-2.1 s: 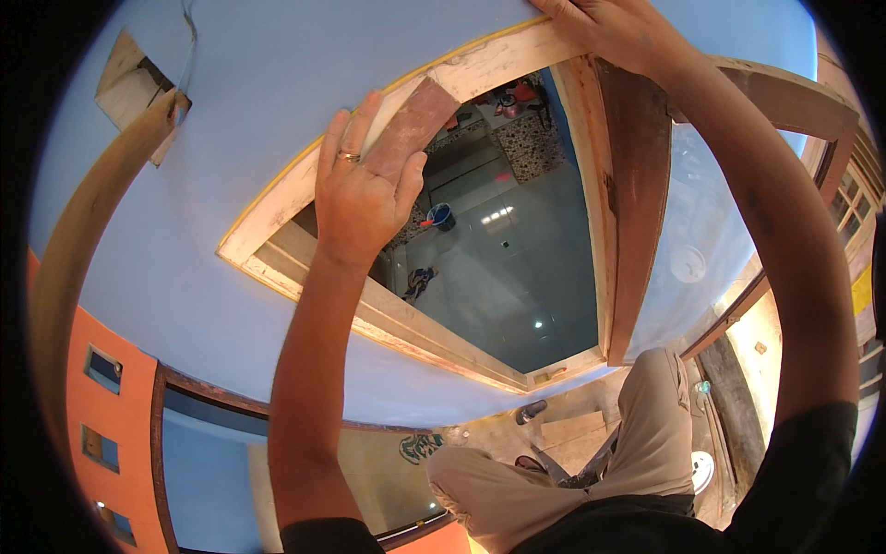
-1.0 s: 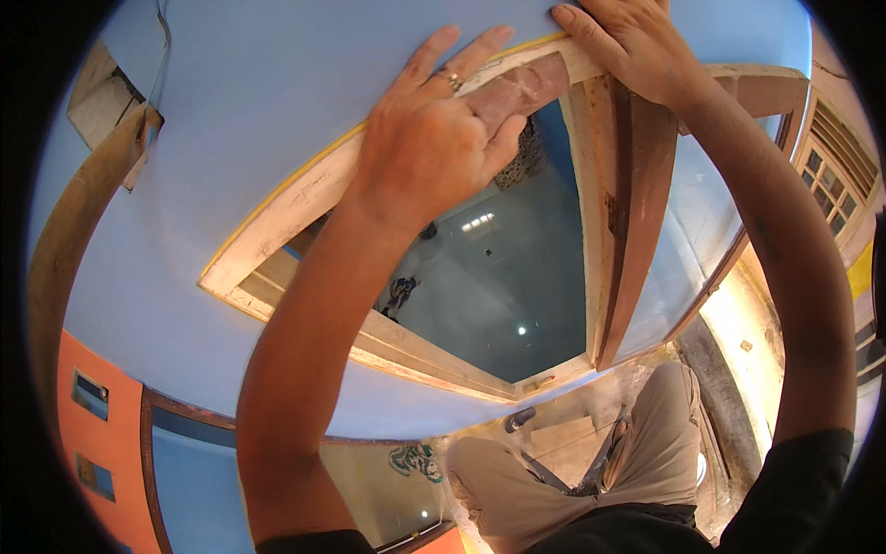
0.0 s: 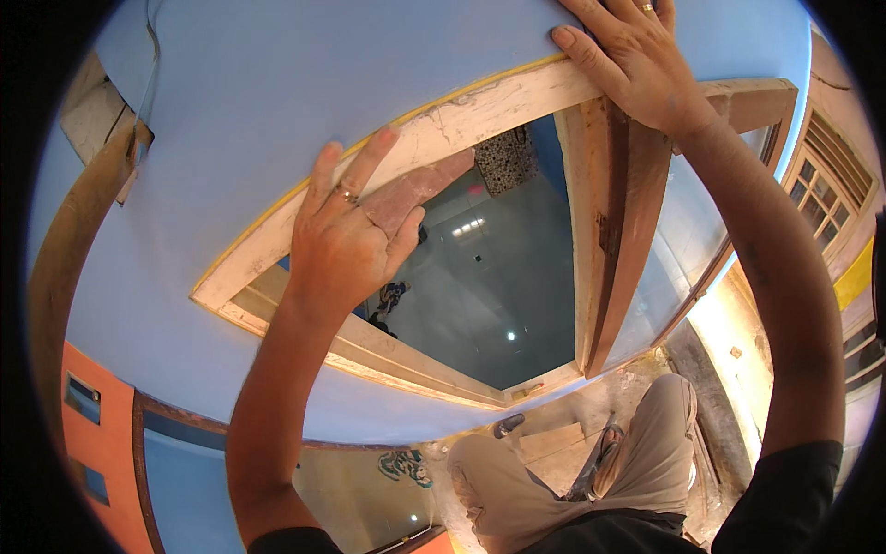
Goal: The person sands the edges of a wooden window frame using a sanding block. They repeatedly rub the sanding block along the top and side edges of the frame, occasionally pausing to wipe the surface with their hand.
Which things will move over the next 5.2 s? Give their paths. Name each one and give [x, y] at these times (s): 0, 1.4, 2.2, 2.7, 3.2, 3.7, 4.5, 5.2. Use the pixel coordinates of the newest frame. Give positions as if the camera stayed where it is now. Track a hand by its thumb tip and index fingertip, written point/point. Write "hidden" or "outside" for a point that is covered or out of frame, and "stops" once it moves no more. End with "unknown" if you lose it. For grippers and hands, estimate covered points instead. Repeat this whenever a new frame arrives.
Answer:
reddish-brown folded sandpaper: [413, 187] [480, 144] [499, 135] [469, 156] [428, 176] [428, 179] [512, 194] [532, 419]
left hand: [415, 205]/[432, 175] [468, 164]/[506, 134] [488, 161]/[521, 127] [461, 177]/[476, 144] [435, 193]/[443, 157] [433, 187]/[452, 157] [523, 213]/[535, 174] [508, 411]/[529, 414]

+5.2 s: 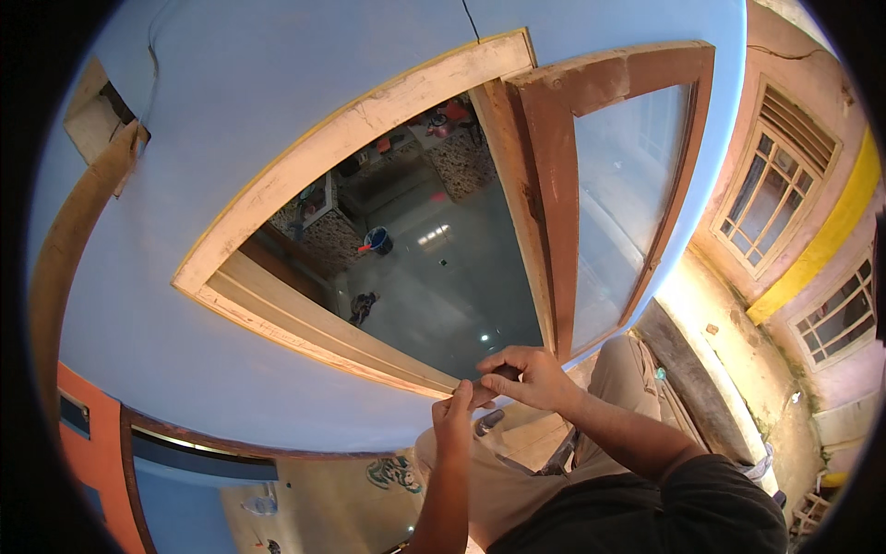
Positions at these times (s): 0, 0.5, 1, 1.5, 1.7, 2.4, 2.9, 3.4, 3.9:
reddish-brown folded sandpaper: [487, 385] [521, 350] [508, 59] [504, 46] [421, 96] [422, 103] [422, 118] [393, 144] [297, 202]
left hand: [463, 379]/[487, 382] [478, 371]/[496, 370] [565, 147]/[468, 116] [577, 141]/[477, 104] [579, 143]/[476, 104] [581, 144]/[483, 96] [571, 144]/[490, 102] [585, 158]/[505, 100] [586, 155]/[509, 103]
right hand: [485, 380]/[482, 363] [536, 349]/[528, 327] [527, 53]/[522, 33] [515, 54]/[511, 42] [454, 77]/[450, 66] [467, 86]/[452, 82] [442, 106]/[416, 106] [429, 117]/[413, 119] [327, 169]/[314, 182]

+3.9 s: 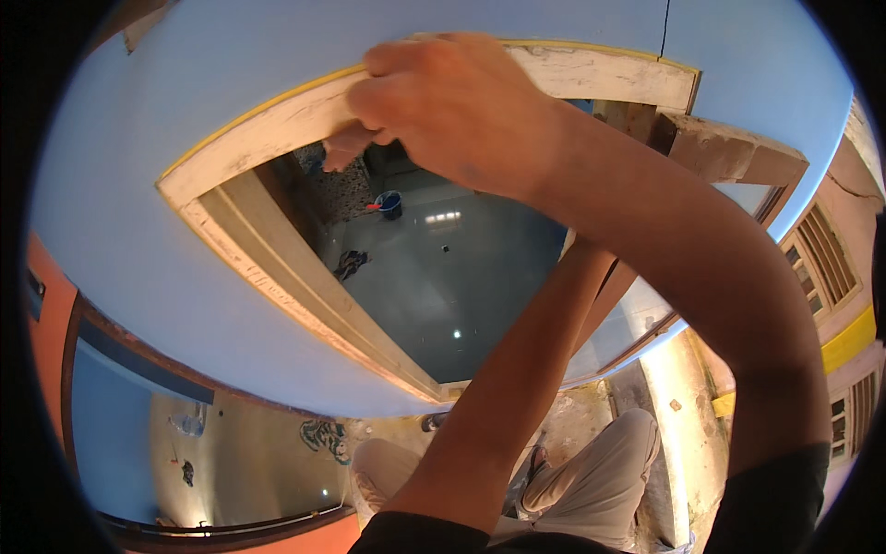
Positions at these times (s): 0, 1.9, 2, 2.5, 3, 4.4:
reddish-brown folded sandpaper: [352, 141] [230, 184] [250, 169] [260, 179] [239, 189] [212, 184]
left hand: [666, 216]/[611, 130] [173, 144]/[159, 98] [172, 139]/[157, 93] [167, 148]/[151, 108] [161, 160]/[149, 117] [210, 136]/[167, 107]
right hand: [409, 115]/[383, 124] [260, 150]/[286, 135] [274, 144]/[299, 131] [281, 141]/[297, 134] [274, 153]/[287, 153] [227, 159]/[262, 145]

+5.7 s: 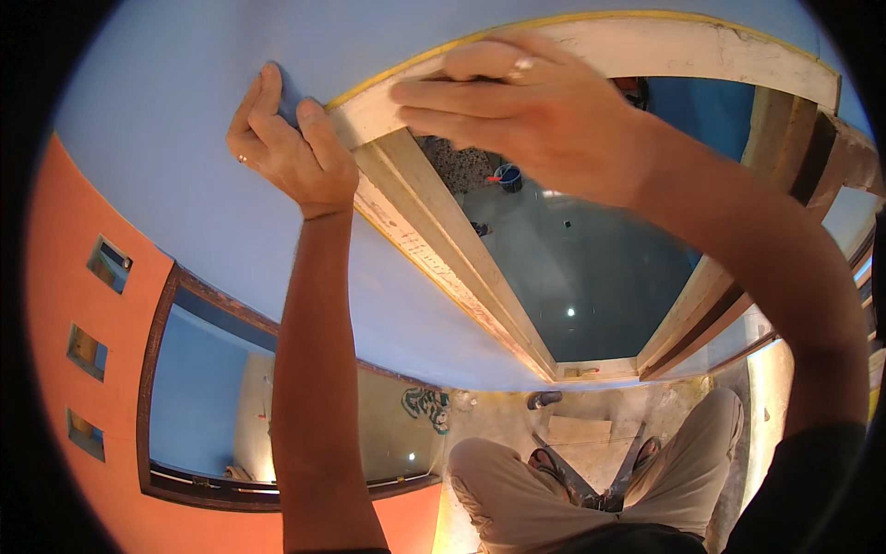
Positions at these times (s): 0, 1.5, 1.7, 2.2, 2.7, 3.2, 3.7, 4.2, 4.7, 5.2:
reddish-brown folded sandpaper: [450, 104] [340, 140] [354, 132] [367, 118] [379, 112] [483, 81] [737, 50] [779, 68] [645, 49] [816, 83]
left hand: [308, 105]/[277, 72] [270, 134]/[259, 90] [272, 139]/[258, 98] [290, 124]/[261, 88] [293, 113]/[257, 91] [389, 111]/[285, 73] [535, 91]/outside [492, 52]/outside [496, 42]/outside [502, 46]/outside
right hand: [472, 135]/[433, 116] [412, 153]/[366, 143] [398, 162]/[353, 158] [411, 139]/[368, 144] [416, 141]/[360, 144] [512, 131]/[443, 106] [741, 118]/[698, 48] [774, 143]/[740, 72] [648, 157]/[601, 81] [814, 165]/[787, 72]

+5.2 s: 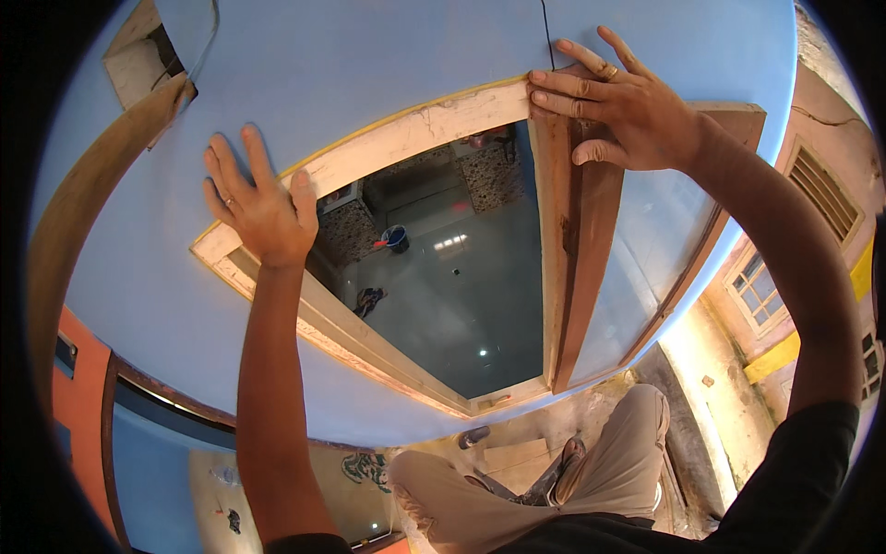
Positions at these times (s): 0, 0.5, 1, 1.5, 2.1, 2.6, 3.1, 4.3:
reddish-brown folded sandpaper: [570, 89] [450, 128] [403, 137] [326, 181] [329, 180] [367, 167] [339, 175] [368, 162]
left hand: [302, 168]/[250, 128] [308, 172]/[253, 131] [294, 181]/[262, 132] [255, 218]/[234, 178] [254, 233]/[232, 194] stops
right hand: [578, 162]/[539, 95] [472, 194]/[419, 149] [416, 195]/[370, 157] [343, 216]/[313, 199] [348, 207]/[322, 198] [380, 194]/[343, 183] [358, 205]/[308, 194] [378, 190]/[334, 175]

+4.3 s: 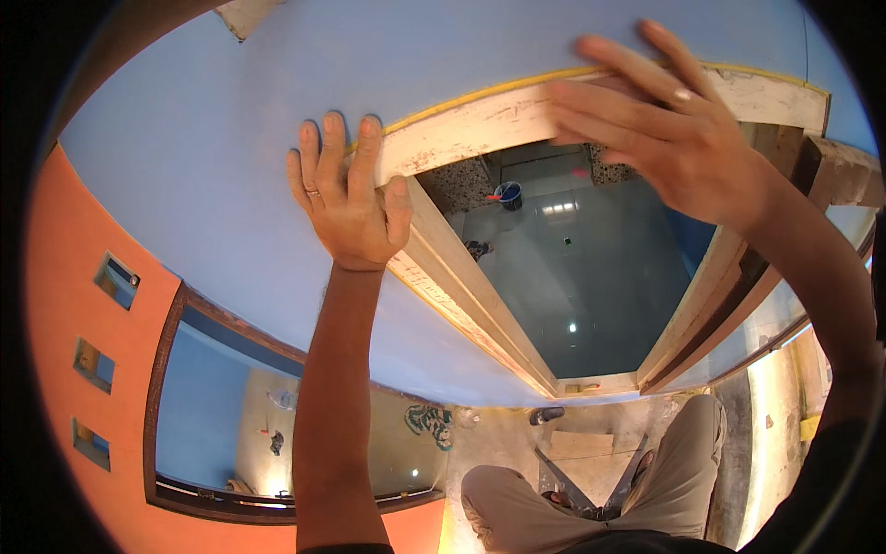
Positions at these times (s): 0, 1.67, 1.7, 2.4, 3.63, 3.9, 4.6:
reddish-brown folded sandpaper: [598, 111] [550, 128] [521, 137] [519, 128] [471, 137] [644, 124] [466, 123]
left hand: [397, 175]/[361, 119] [363, 191]/[326, 139] [365, 189]/[328, 136] [359, 197]/[317, 149] [368, 189]/[326, 142] [362, 196]/[320, 151] [367, 188]/[332, 141]
right hand: [601, 152]/[548, 116] [536, 172]/[491, 156] [532, 171]/[491, 155] [555, 165]/[509, 147] [506, 174]/[464, 160] [639, 152]/[597, 114] [484, 172]/[448, 148]

